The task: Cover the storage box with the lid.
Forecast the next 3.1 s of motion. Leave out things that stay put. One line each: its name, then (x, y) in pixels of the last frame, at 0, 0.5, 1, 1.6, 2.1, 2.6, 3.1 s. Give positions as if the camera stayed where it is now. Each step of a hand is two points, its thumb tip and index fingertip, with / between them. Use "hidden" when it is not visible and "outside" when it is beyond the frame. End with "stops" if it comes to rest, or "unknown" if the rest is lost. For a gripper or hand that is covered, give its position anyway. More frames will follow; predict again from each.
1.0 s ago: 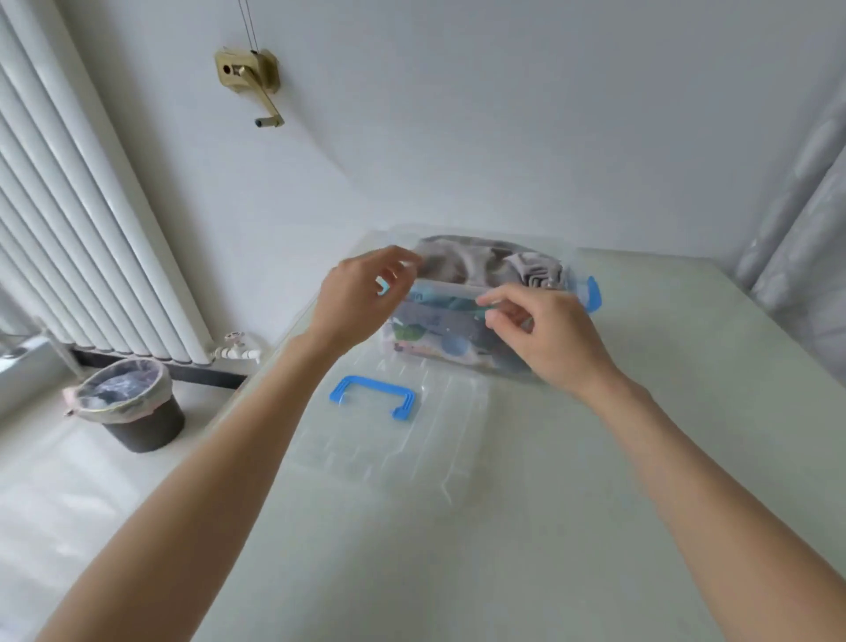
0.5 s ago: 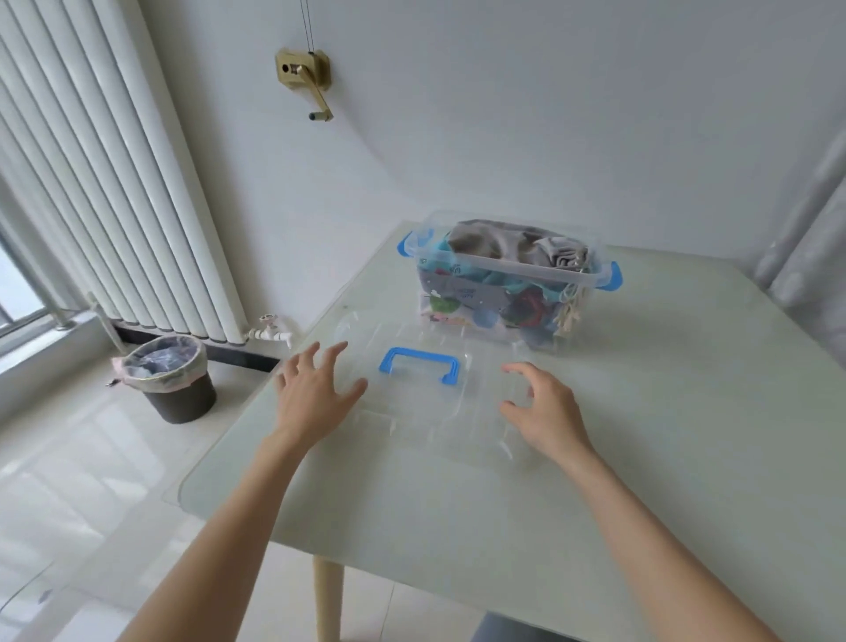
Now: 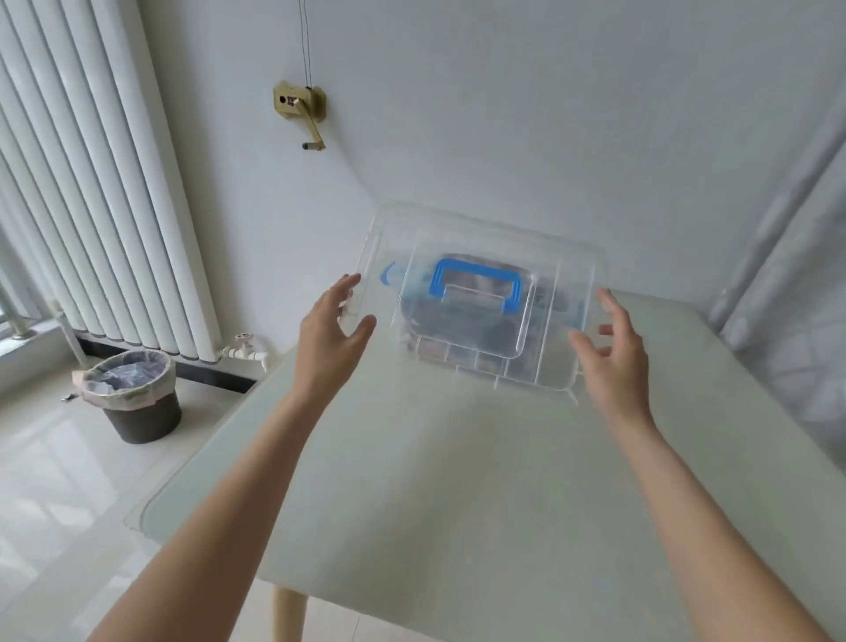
clear plastic lid with blue handle: (476, 298) (491, 260) (508, 277) (514, 274) (509, 275) (524, 275) (563, 274)
clear storage box filled with clothes: (478, 328) (478, 328) (478, 328) (478, 328) (478, 328) (507, 325) (542, 322)
left hand: (369, 317)/(359, 275) (404, 256)/(403, 245) (421, 271)/(418, 262) (517, 283)/(504, 281) (431, 272)/(392, 279) (435, 265)/(430, 253) (491, 270)/(469, 252)
right hand: (570, 327)/(595, 287) (567, 268)/(575, 256) (583, 294)/(582, 281) (585, 288)/(597, 279) (488, 291)/(491, 271) (582, 303)/(603, 291) (617, 313)/(640, 294)

